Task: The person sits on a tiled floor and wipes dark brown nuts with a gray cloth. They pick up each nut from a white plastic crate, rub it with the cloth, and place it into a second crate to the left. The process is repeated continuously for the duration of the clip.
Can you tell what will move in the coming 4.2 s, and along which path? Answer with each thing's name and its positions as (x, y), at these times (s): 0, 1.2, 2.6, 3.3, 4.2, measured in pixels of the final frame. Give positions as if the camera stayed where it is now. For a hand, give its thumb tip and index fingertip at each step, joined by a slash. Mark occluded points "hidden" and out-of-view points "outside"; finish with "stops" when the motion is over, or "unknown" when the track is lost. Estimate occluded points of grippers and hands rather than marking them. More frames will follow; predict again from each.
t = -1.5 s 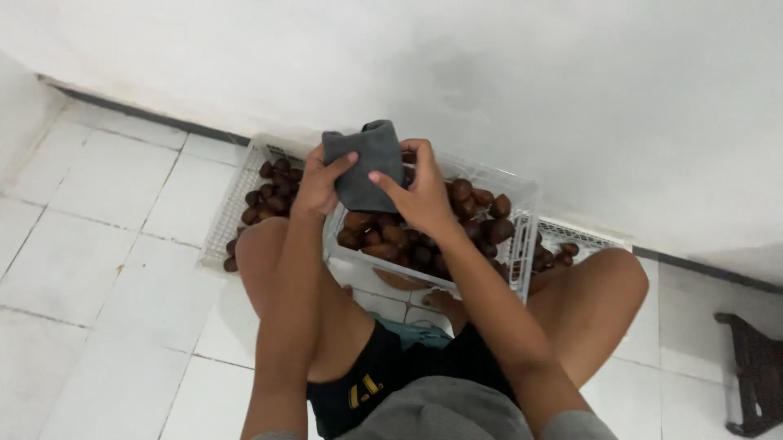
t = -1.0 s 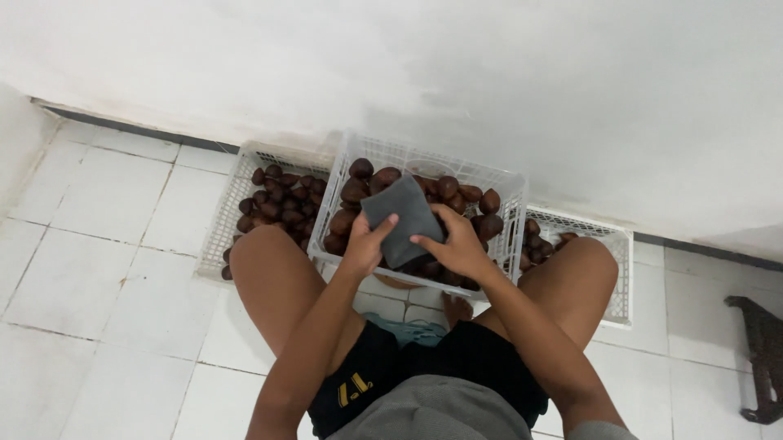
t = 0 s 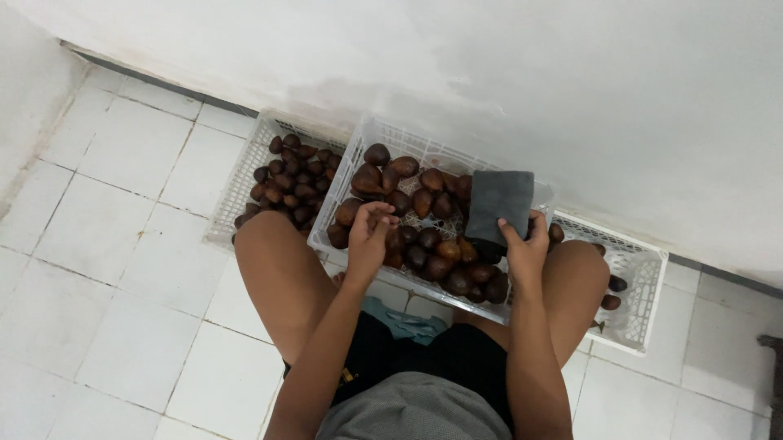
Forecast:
gray cloth: (499, 208) (504, 207) (407, 202) (428, 181) (460, 173)
left hand: (383, 218)/(388, 209) (410, 248)/(381, 223) (409, 190)/(424, 211) (409, 204)/(406, 201) (430, 216)/(419, 194)
right hand: (501, 219)/(513, 214) (503, 218)/(517, 214) (405, 235)/(418, 202) (444, 172)/(443, 202) (466, 167)/(461, 205)

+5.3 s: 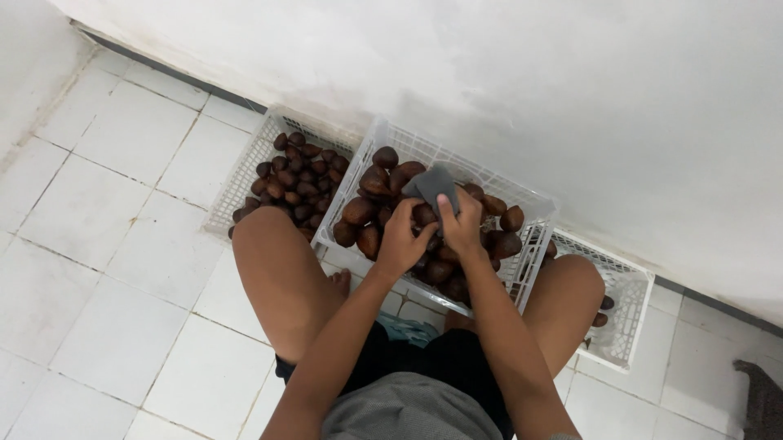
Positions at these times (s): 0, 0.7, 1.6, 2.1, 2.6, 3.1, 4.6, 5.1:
gray cloth: (434, 188) (467, 182) (455, 201) (462, 207) (456, 211) (464, 209) stops
dark brown nut: (423, 215) (431, 208) (438, 216) stops
left hand: (435, 221)/(424, 203) (437, 216)/(419, 202) (441, 224)/(438, 200) (450, 235)/(443, 216) (443, 233)/(446, 214) (447, 237)/(450, 215) (444, 226)/(446, 211) (445, 230)/(446, 211)
right hand: (443, 183)/(439, 204) (490, 167)/(473, 179) (471, 189)/(458, 193) (481, 202)/(470, 198) (470, 205)/(465, 201) (477, 208)/(463, 231) (479, 208)/(466, 220) (472, 205)/(464, 208)

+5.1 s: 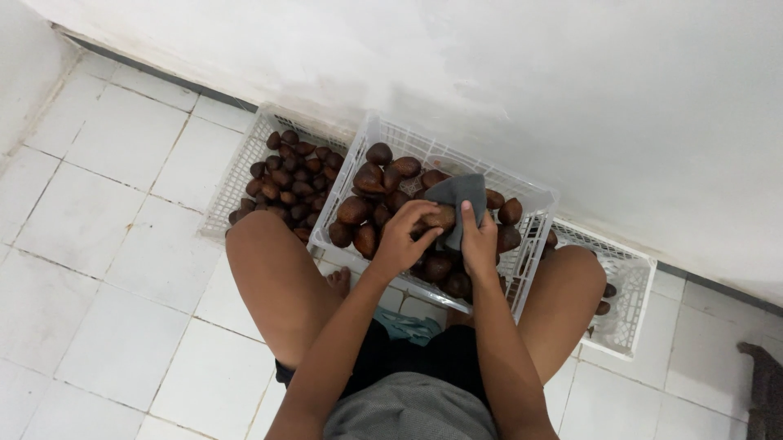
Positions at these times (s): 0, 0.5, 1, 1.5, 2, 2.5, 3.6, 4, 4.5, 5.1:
gray cloth: (461, 200) (467, 201) (460, 209) (457, 205) (463, 203) (471, 204) (449, 211) (454, 208) (452, 209) (461, 209)
left hand: (441, 227)/(441, 207) (439, 224)/(430, 205) (448, 237)/(455, 220) (439, 227)/(443, 206) (437, 221)/(441, 204) (428, 210)/(430, 206) (433, 226)/(429, 206) (431, 224)/(419, 207) (434, 224)/(424, 211) (444, 233)/(442, 216)
right hand: (468, 199)/(460, 202) (476, 208)/(476, 193) (468, 199)/(457, 223) (439, 210)/(443, 213) (448, 204)/(451, 200) (452, 205)/(461, 200) (459, 200)/(449, 206) (466, 197)/(454, 202) (472, 202)/(450, 200) (466, 207)/(460, 213)

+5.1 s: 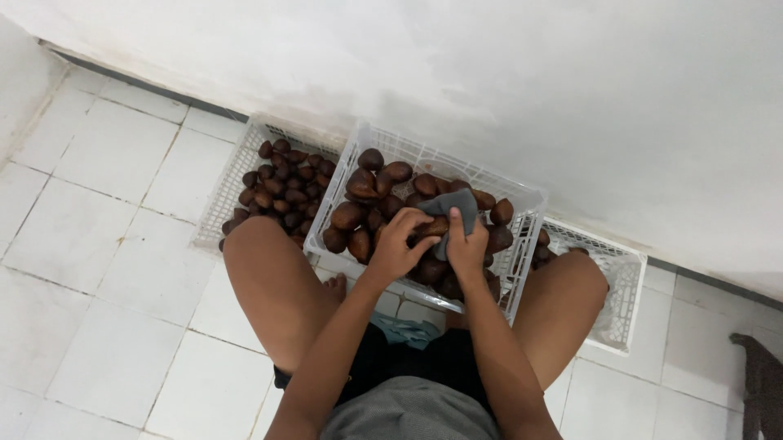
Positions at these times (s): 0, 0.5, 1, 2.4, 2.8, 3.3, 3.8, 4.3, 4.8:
gray cloth: (453, 211) (448, 213) (455, 211) (464, 208) (446, 213) (445, 214) (448, 213) (422, 216) (461, 216)
dark brown nut: (433, 226) (426, 224) (434, 222) (424, 212) (425, 217) (433, 220) (432, 225) (406, 226) (437, 227)
left hand: (437, 235)/(434, 219) (425, 223)/(432, 232) (432, 228)/(435, 208) (421, 222)/(411, 209) (425, 222)/(418, 206) (424, 224)/(432, 205) (433, 233)/(429, 210) (415, 223)/(415, 221) (430, 224)/(431, 212)
right hand: (458, 209)/(451, 216) (449, 215)/(450, 203) (466, 208)/(452, 217) (490, 199)/(470, 197) (464, 206)/(450, 204) (466, 198)/(449, 208) (461, 202)/(449, 202) (419, 218)/(419, 194) (486, 200)/(480, 192)

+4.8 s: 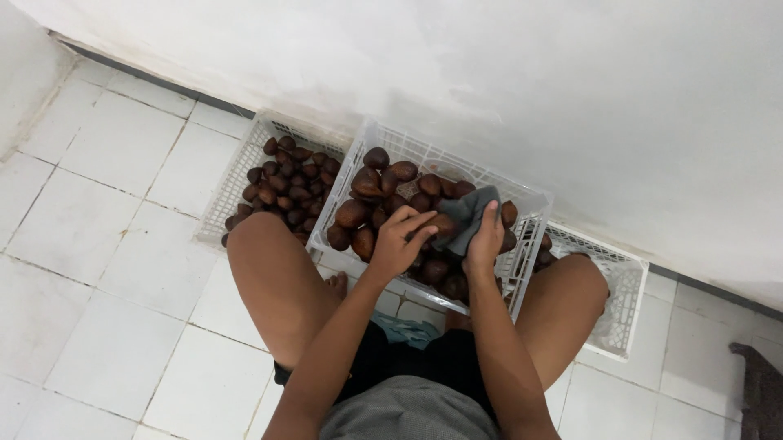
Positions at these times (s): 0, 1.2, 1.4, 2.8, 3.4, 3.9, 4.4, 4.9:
gray cloth: (466, 216) (452, 216) (450, 218) (439, 214) (449, 214) (458, 212) (442, 221) (464, 223)
dark brown nut: (442, 226) (438, 220) (437, 220) (423, 226) (428, 225) (418, 211) (425, 232) (446, 238)
left hand: (435, 223)/(437, 212) (438, 227)/(438, 208) (432, 223)/(434, 211) (436, 232)/(428, 209) (436, 233)/(427, 214) (425, 218)/(410, 205) (435, 235)/(431, 233) (446, 248)/(447, 233)
right hand: (492, 201)/(486, 193) (454, 205)/(454, 201) (460, 206)/(456, 203) (440, 220)/(442, 192) (464, 213)/(446, 223) (490, 201)/(467, 197) (440, 215)/(438, 206) (488, 211)/(466, 211)

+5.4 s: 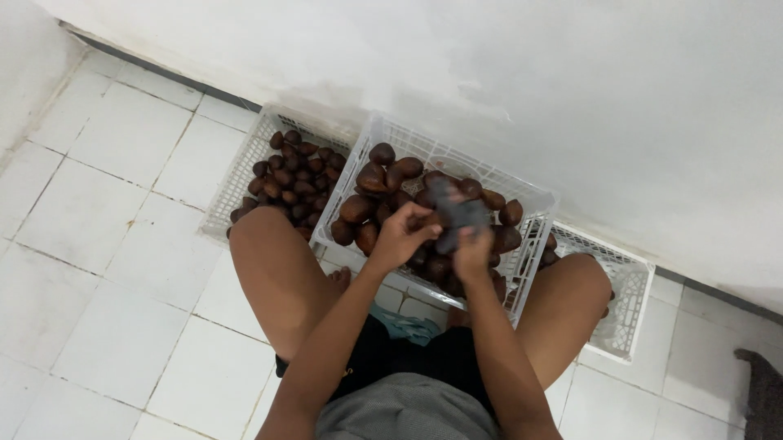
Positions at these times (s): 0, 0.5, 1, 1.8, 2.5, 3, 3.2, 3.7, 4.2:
gray cloth: (458, 214) (470, 210) (427, 212) (254, 231) (282, 215) (276, 205) (264, 186) (441, 217) (559, 254)
dark brown nut: (432, 222) (435, 214) (405, 209) (250, 214) hidden hidden hidden hidden hidden
left hand: (439, 229)/(432, 215) (436, 224)/(427, 204) (399, 211)/(403, 202) (170, 168)/(168, 157) (185, 134)/(186, 124) (236, 132)/(235, 116) (223, 104)/(220, 91) (293, 142)/(297, 135) (411, 234)/(397, 245)
right hand: (464, 222)/(463, 211) (502, 192)/(476, 197) (411, 207)/(420, 182) (247, 198)/(251, 215) (288, 191)/(286, 201) (262, 172)/(266, 182) (250, 160)/(264, 167) (440, 199)/(453, 201) (556, 237)/(565, 235)

